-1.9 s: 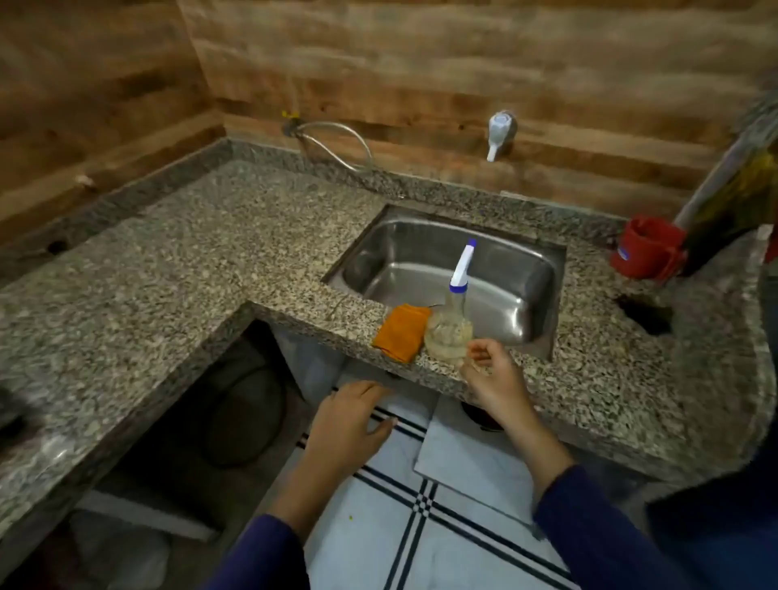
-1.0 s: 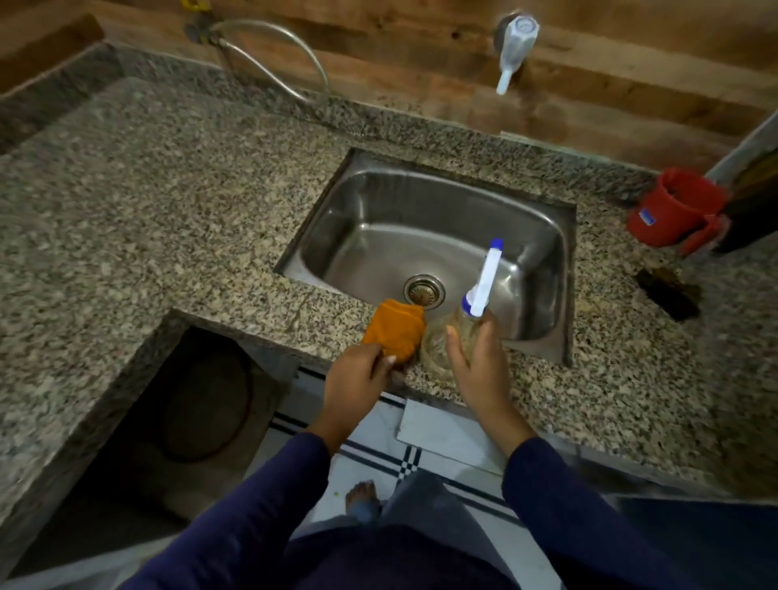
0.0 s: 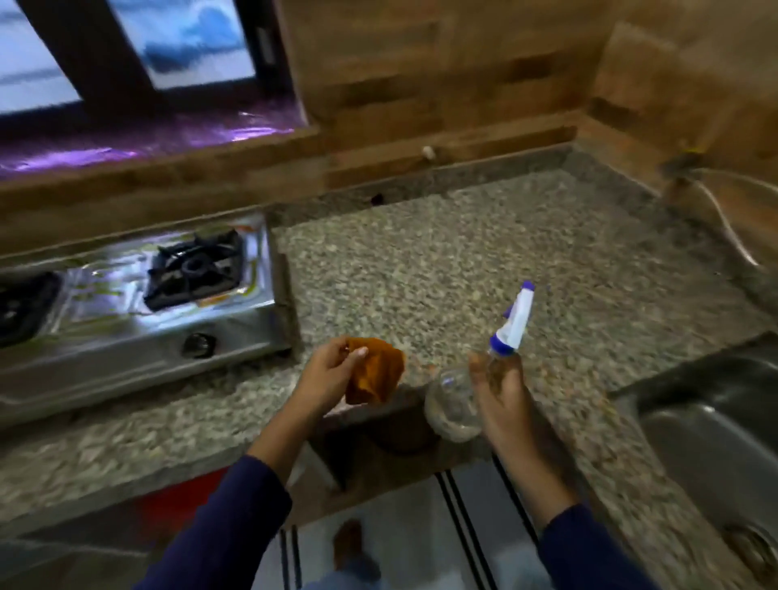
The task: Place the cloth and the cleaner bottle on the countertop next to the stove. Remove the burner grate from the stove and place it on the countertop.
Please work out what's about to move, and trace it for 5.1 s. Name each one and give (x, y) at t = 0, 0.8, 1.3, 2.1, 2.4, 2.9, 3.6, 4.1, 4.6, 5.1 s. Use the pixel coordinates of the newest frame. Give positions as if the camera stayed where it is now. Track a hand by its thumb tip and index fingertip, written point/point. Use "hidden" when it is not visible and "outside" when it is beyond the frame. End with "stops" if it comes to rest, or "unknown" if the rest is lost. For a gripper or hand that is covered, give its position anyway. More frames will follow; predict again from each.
orange cloth: (372, 370) (337, 313) stops
clear spray bottle with white and blue nozzle: (472, 383) (394, 307) (403, 316) stops
black square burner grate: (194, 270) (194, 270) (194, 270) (185, 261) (135, 261) (111, 272) outside outside outside outside
black square burner grate: (22, 307) (22, 307) (22, 307) (22, 307) outside outside outside outside outside outside
left hand: (363, 352)/(362, 361) (350, 353)/(351, 328) (244, 337)/(242, 306) (93, 339)/(90, 321) outside outside outside outside outside outside
right hand: (476, 362)/(480, 358) (378, 294)/(382, 269) (272, 294)/(272, 283) (196, 255)/(207, 270) (135, 266)/(145, 282) (95, 279)/(105, 296) outside outside outside outside

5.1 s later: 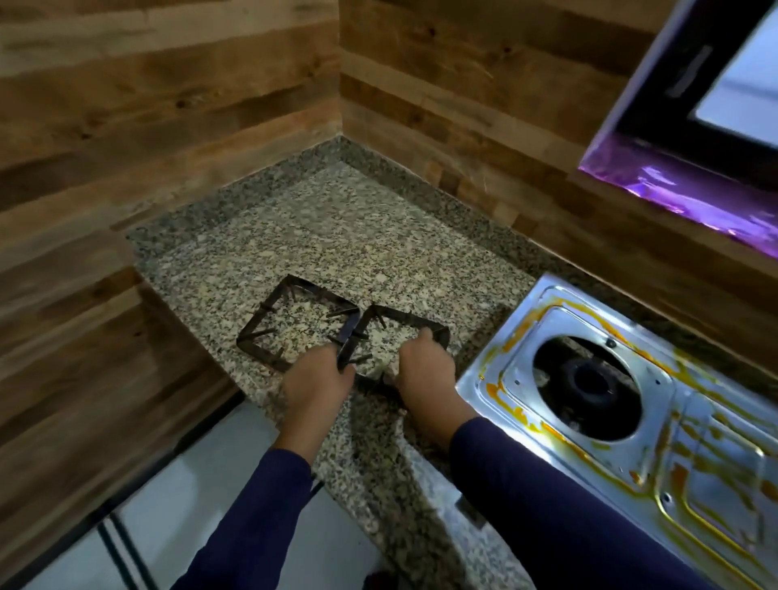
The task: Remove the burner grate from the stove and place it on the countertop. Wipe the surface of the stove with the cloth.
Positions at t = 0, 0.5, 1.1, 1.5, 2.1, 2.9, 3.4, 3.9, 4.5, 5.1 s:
orange cloth: outside outside outside outside outside (728, 548) outside (734, 579) outside outside
black square burner grate: (299, 326) (354, 350) stops
left hand: (351, 360)/(339, 358) (776, 544)/(776, 519) outside outside outside outside/(655, 570) outside/(679, 579) outside outside outside
right hand: (419, 370)/(416, 362) outside outside outside outside (740, 572)/(723, 507) outside outside/(728, 557) outside outside

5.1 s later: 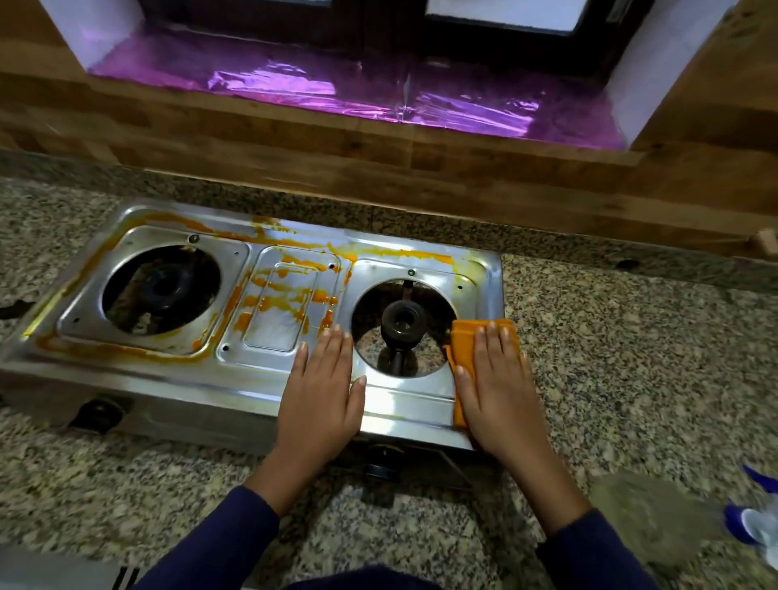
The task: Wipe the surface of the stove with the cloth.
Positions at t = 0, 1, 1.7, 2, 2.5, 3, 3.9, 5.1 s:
orange cloth: (479, 360) (322, 239) (290, 327) (279, 251) (333, 367) (243, 374) (261, 374) (87, 241)
left hand: (360, 374)/(347, 335) (279, 391)/(274, 346) (197, 427)/(205, 378) (175, 437)/(190, 385) (158, 436)/(182, 389) (146, 443)/(167, 376) (150, 428)/(155, 364) outside
right hand: (463, 367)/(483, 328) (314, 243)/(323, 214) (275, 347)/(295, 309) (260, 262)/(275, 233) (309, 374)/(346, 346) (223, 400)/(247, 361) (254, 402)/(262, 364) (50, 252)/(95, 225)

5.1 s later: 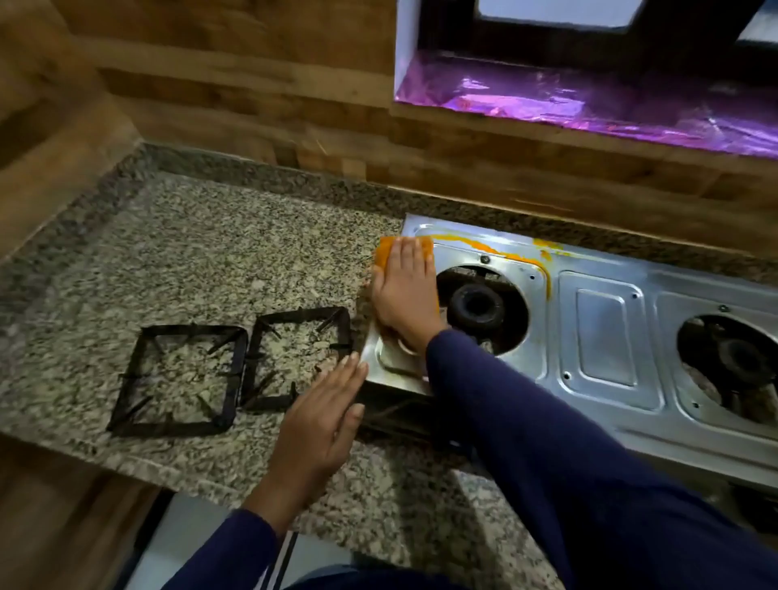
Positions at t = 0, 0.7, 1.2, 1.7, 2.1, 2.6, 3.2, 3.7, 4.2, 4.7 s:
orange cloth: (401, 258) (354, 331) (362, 319) (557, 337) (527, 227) (451, 220) (527, 226) (370, 315) (585, 345) (406, 338)
left hand: (358, 398)/(365, 362) (284, 334)/(314, 323) (307, 290)/(333, 285) (420, 315)/(413, 281) (418, 313)/(412, 281) (421, 315)/(415, 281) (414, 308)/(402, 271) (338, 268)/(349, 257) (409, 300)/(402, 278) (350, 255)/(393, 279)
right hand: (377, 268)/(400, 243) (359, 359)/(353, 322) (360, 348)/(352, 321) (543, 352)/(560, 321) (501, 235)/(516, 219) (444, 238)/(442, 213) (498, 234)/(518, 220) (365, 356)/(355, 327) (564, 365)/(565, 335) (372, 364)/(377, 331)

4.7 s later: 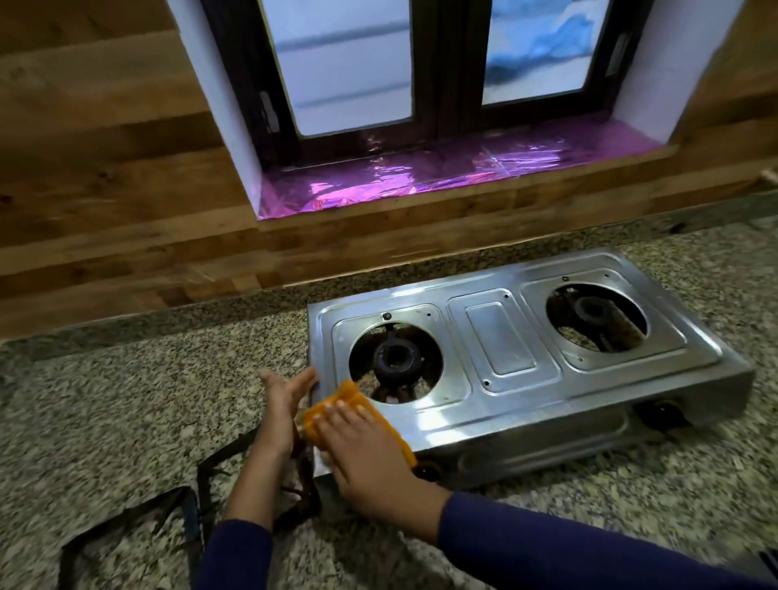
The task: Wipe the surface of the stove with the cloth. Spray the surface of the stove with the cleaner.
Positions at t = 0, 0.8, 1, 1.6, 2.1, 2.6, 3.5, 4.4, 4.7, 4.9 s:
orange cloth: (346, 416) (475, 311) (464, 343) (322, 463) (520, 429) (729, 369) outside stops
clear spray bottle with white and blue nozzle: outside outside outside outside outside outside outside (712, 467) (589, 487) (551, 510)
left hand: (266, 368)/(316, 368) (325, 410)/(324, 378) (322, 409)/(323, 377) (261, 373)/(318, 372) (451, 402)/(448, 382) (691, 417)/(664, 378) (745, 425)/(728, 373) (634, 405)/(601, 362) (458, 431)/(408, 411) (394, 461)/(340, 446)
right hand: (326, 456)/(320, 422) (456, 327)/(466, 300) (445, 367)/(452, 335) (329, 508)/(302, 492) (556, 444)/(520, 440) (754, 370)/(735, 360) outside (740, 400)/(729, 406) (553, 430)/(570, 435) (490, 452)/(502, 463)

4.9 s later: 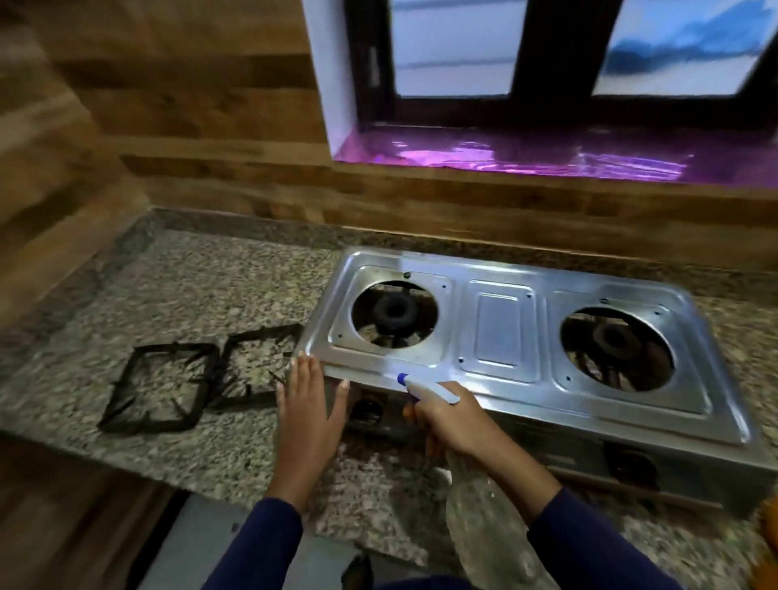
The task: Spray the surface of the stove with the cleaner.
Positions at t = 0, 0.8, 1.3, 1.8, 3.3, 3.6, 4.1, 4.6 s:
clear spray bottle with white and blue nozzle: (484, 505) (457, 466) (499, 498) (552, 530) (625, 556) (614, 544) (686, 588) outside
left hand: (343, 380)/(311, 352) (332, 337)/(316, 306) (370, 352)/(363, 323) (417, 364)/(409, 335) (512, 377)/(497, 342) (511, 380)/(498, 343) (581, 394)/(558, 351) (593, 397)/(566, 355)
right hand: (412, 401)/(422, 417) (387, 357)/(398, 364) (448, 380)/(452, 386) (506, 421)/(495, 408) (621, 461)/(610, 446) (627, 450)/(628, 438) (756, 508)/(755, 489) outside

